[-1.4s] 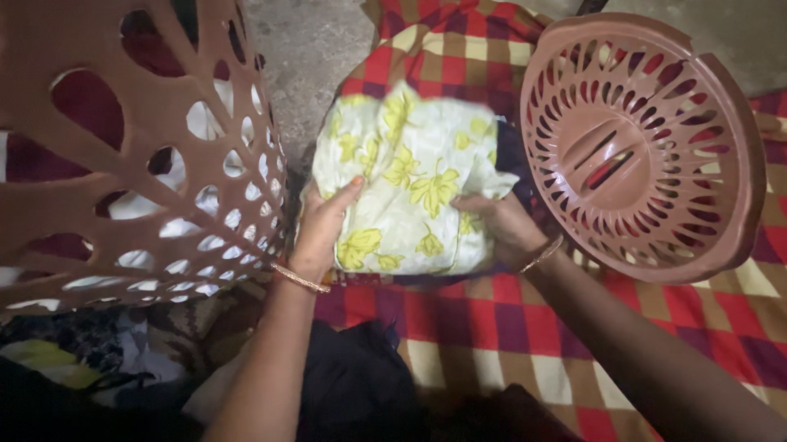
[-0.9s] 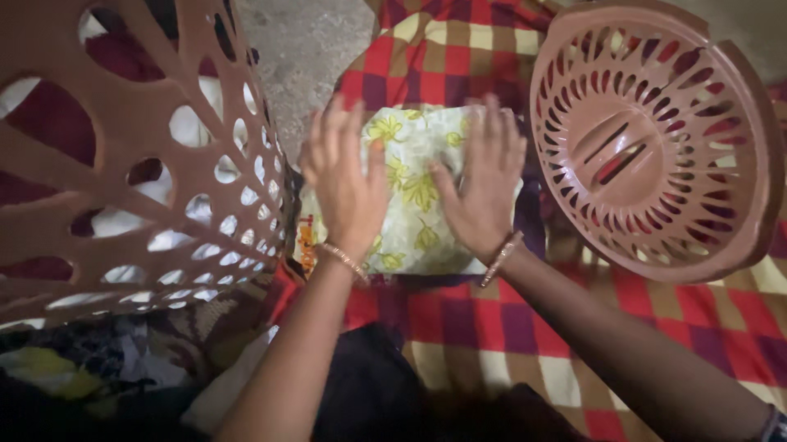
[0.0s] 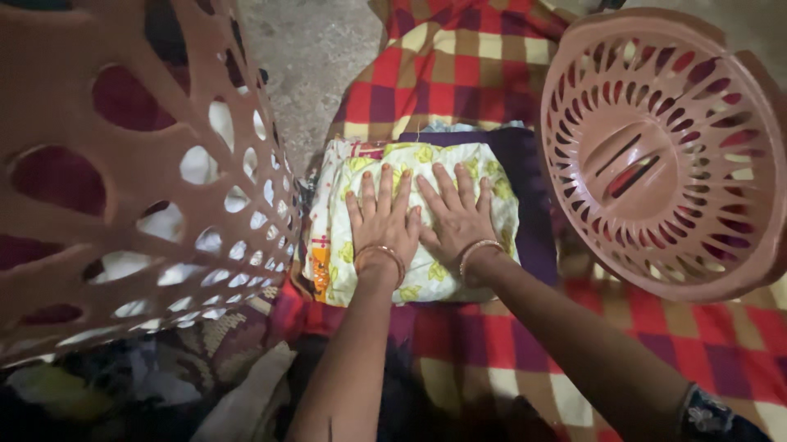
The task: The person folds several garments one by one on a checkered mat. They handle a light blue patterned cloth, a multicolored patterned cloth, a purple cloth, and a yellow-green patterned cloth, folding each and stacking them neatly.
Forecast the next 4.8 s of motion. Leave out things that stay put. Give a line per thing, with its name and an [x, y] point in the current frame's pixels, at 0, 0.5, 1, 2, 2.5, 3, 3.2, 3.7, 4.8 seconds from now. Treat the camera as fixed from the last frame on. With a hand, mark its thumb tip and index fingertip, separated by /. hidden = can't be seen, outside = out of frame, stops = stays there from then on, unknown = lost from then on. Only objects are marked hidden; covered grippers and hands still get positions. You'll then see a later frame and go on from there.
white cloth with yellow-green floral print: [421, 221] [417, 270] stops
black garment: [396, 399] [396, 399] [396, 399] [396, 399] outside outside outside outside outside
left hand: [417, 211]/[406, 172] [402, 251]/[385, 213] [395, 281]/[378, 239] outside/[57, 411] outside outside outside outside outside
right hand: [419, 225]/[422, 178] [415, 257]/[425, 206] [409, 301]/[412, 238] outside/[43, 432] outside outside outside outside outside

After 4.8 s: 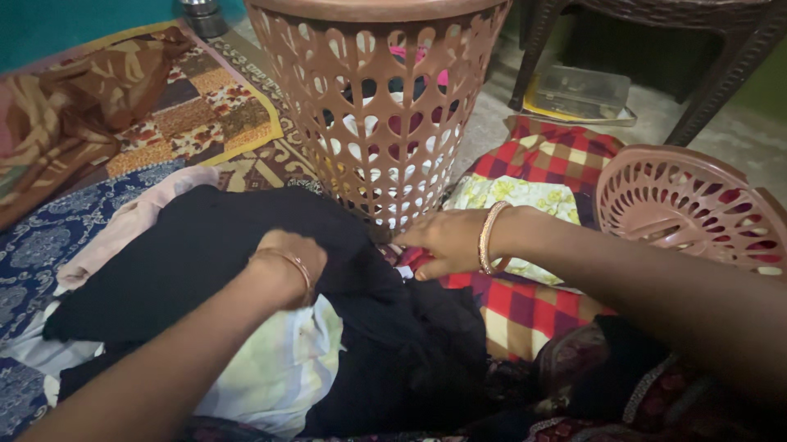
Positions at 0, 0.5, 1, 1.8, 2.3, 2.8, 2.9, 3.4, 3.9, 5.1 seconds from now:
black garment: [322, 276] [377, 273] [411, 277] [400, 259] [391, 291] [421, 282] [425, 284] [428, 271] [422, 255] [426, 273]
left hand: [303, 288]/[307, 268] [376, 189]/[383, 164] [379, 212]/[368, 209] [366, 215]/[362, 184] [406, 197]/[394, 170] [395, 226]/[396, 201] [399, 211]/[402, 199] [433, 218]/[420, 180] [361, 211]/[358, 200] [428, 160]/[425, 157]
right hand: [422, 278]/[397, 240] [409, 176]/[410, 165] [526, 112]/[528, 97] [513, 116]/[503, 117] [444, 235]/[441, 160] [464, 192]/[455, 179] [460, 206]/[451, 187] [462, 163]/[446, 151] [496, 147]/[485, 144] [443, 175]/[431, 152]

